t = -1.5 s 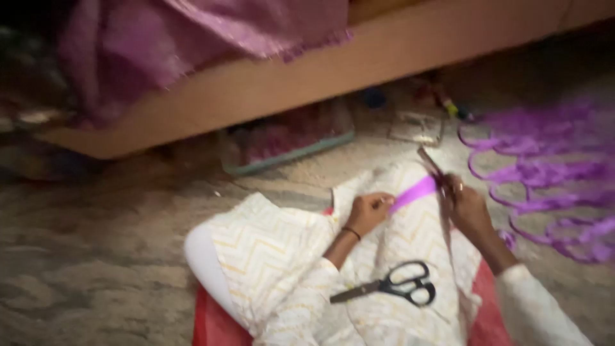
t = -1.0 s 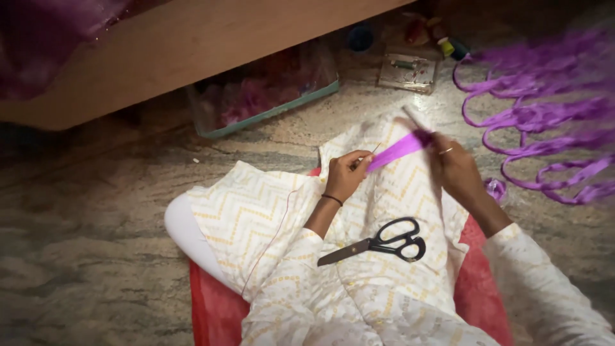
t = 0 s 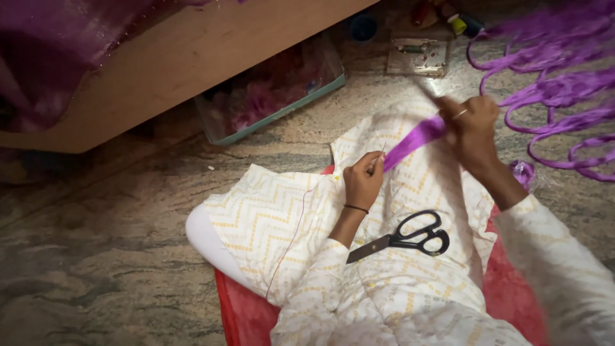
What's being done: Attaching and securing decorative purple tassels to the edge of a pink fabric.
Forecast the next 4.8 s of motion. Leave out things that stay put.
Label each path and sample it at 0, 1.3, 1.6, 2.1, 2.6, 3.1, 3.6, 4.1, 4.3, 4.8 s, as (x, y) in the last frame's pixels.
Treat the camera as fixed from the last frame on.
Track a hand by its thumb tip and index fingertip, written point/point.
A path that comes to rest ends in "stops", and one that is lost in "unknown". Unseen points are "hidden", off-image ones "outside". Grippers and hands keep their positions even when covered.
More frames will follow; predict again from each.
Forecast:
brown comb: (437, 102) (437, 123) (430, 144) (506, 98) (544, 138) (459, 143) (479, 97) (476, 136) (478, 139) (443, 195)
purple thread tassel: (413, 141) (402, 135) (401, 135) (412, 138) (427, 136) (446, 123) (436, 132) (425, 136) stops
left hand: (382, 157)/(382, 154) (375, 156)/(374, 146) (374, 156)/(373, 147) (382, 152)/(381, 150) (440, 100)/(441, 96) (421, 157)/(429, 151) (400, 155)/(406, 150) (389, 155)/(395, 148) (387, 156)/(394, 149) (380, 145)/(386, 139)
right hand: (441, 116)/(438, 104) (441, 122)/(445, 134) (430, 152)/(433, 152) (512, 118)/(516, 100) (542, 156)/(552, 144) (471, 158)/(466, 144) (485, 117)/(485, 121) (476, 140)/(483, 139) (499, 131)/(499, 128) (455, 189)/(458, 186)

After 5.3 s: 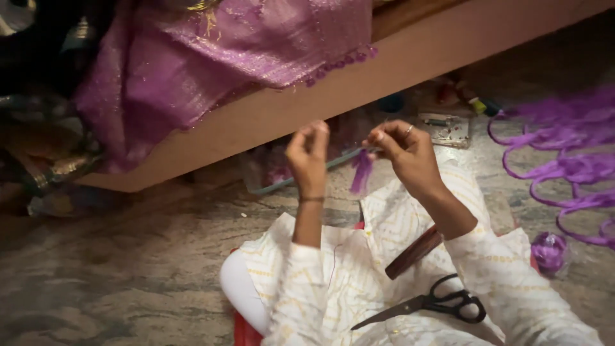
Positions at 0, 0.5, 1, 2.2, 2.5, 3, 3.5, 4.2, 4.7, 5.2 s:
purple thread tassel: (362, 171) (366, 169) (354, 163) (320, 121) (319, 120) (320, 130) (322, 130) (321, 131) (320, 134) (328, 139)
pink fabric with gold weave: (221, 60) (223, 62) (217, 57) (191, 66) (195, 67) (195, 69) (195, 72) (200, 79) stops
left hand: (322, 126)/(324, 125) (301, 92)/(302, 91) (300, 92)/(301, 90) (302, 100)/(302, 101) (302, 101)/(304, 98) (303, 102)/(305, 98) (305, 101)/(307, 99) (306, 103)/(308, 101) stops
right hand: (376, 134)/(372, 135) (357, 133)/(352, 133) (354, 134)/(348, 134) (310, 94)/(306, 91) (310, 96)/(304, 98) (313, 95)/(307, 91) (313, 97)/(309, 92) (312, 98)/(307, 94) (314, 93)/(309, 88) (316, 103)/(312, 102)

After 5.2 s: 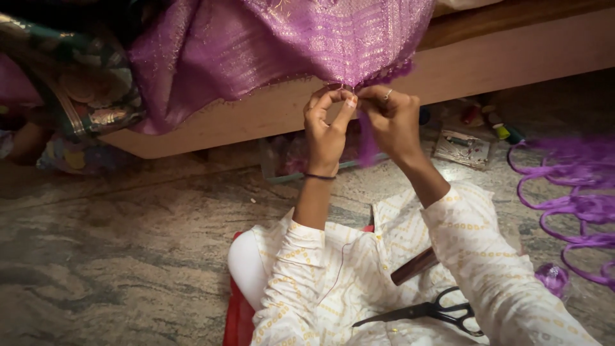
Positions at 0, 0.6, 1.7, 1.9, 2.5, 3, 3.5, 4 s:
purple thread tassel: (366, 137) (368, 130) (359, 133) (355, 137) (352, 117) (352, 122) (356, 125) (346, 114)
pink fabric with gold weave: (277, 43) (276, 44) (280, 39) (278, 41) (274, 40) (265, 40) (258, 31) (258, 36)
left hand: (352, 100)/(353, 100) (354, 98)/(351, 99) (359, 90)/(365, 79) (359, 83)/(365, 75) (351, 80)/(363, 75) (348, 81)/(359, 74) (345, 77)/(357, 74) (340, 82)/(352, 76)
right hand: (362, 99)/(358, 97) (358, 96)/(354, 94) (378, 67)/(372, 66) (371, 68)/(365, 67) (361, 61)/(358, 59) (362, 61)/(360, 56) (355, 54)/(353, 44) (349, 65)/(348, 58)

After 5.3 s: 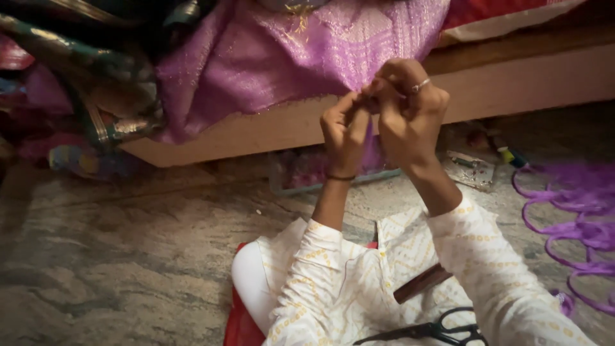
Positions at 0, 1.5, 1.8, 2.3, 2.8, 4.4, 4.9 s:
purple thread tassel: (371, 139) (373, 139) (369, 136) (370, 121) (372, 99) (381, 76) (381, 69)
left hand: (364, 109)/(374, 107) (363, 99)/(369, 113) (363, 101)/(378, 105) (363, 103)/(378, 113) (362, 110)/(375, 120) (369, 111)/(381, 121) (369, 113)/(382, 117)
right hand: (387, 80)/(381, 75) (378, 46)/(374, 45) (373, 40)/(372, 41) (381, 8)/(379, 9) outside unknown

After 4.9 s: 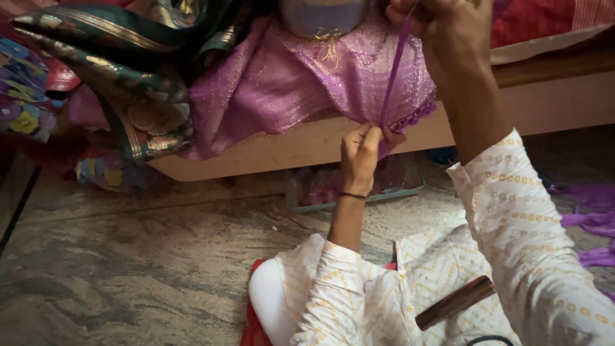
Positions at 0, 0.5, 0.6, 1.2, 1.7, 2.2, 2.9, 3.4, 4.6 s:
purple thread tassel: (390, 88) (395, 79) (396, 75) (401, 76) (405, 165) (382, 163) (394, 151) (386, 168) (386, 160)
pink fabric with gold weave: (315, 82) (315, 84) (312, 80) (317, 81) (328, 76) (324, 78) (324, 77) (317, 80) (314, 82)
left hand: (378, 129)/(391, 133) (380, 127)/(390, 137) (375, 124)/(392, 131) (384, 132)/(398, 133) (390, 136)/(382, 137) (380, 138)/(369, 142) (370, 148)/(364, 137) (379, 131)/(392, 131) (379, 139)/(389, 135)

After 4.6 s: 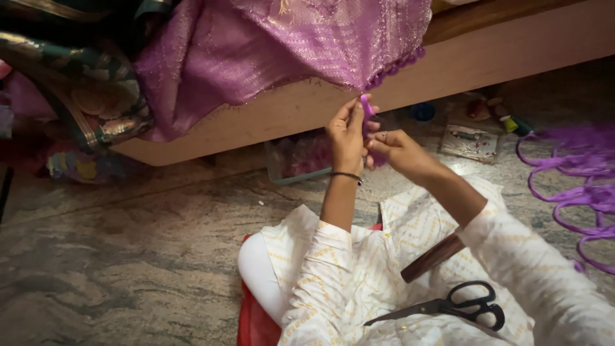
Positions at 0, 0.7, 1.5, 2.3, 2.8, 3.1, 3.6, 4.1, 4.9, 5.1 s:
brown comb: (434, 257) (434, 257) (456, 263) (452, 91) (438, 144) (438, 117) (452, 127) (439, 238) (418, 256) (418, 256)
pink fabric with gold weave: (283, 48) (289, 49) (291, 45) (284, 42) (284, 38) (289, 46) (286, 45) (284, 44) (291, 42) (293, 38)
left hand: (360, 104)/(370, 97) (355, 98)/(362, 95) (362, 94)/(376, 91) (354, 93)/(368, 93) (357, 94)/(370, 95) (364, 100)/(374, 100) (363, 97)/(378, 96) (366, 105)/(377, 105) (347, 105)/(351, 93) (365, 98)/(373, 94)
right hand: (369, 143)/(363, 151) (373, 105)/(364, 111) (441, 272)/(434, 264) (402, 114)/(379, 95) (407, 130)/(402, 115) (399, 104)/(387, 105) (402, 122)/(389, 119) (417, 228)/(411, 217) (371, 108)/(363, 112) (369, 108)/(360, 108)

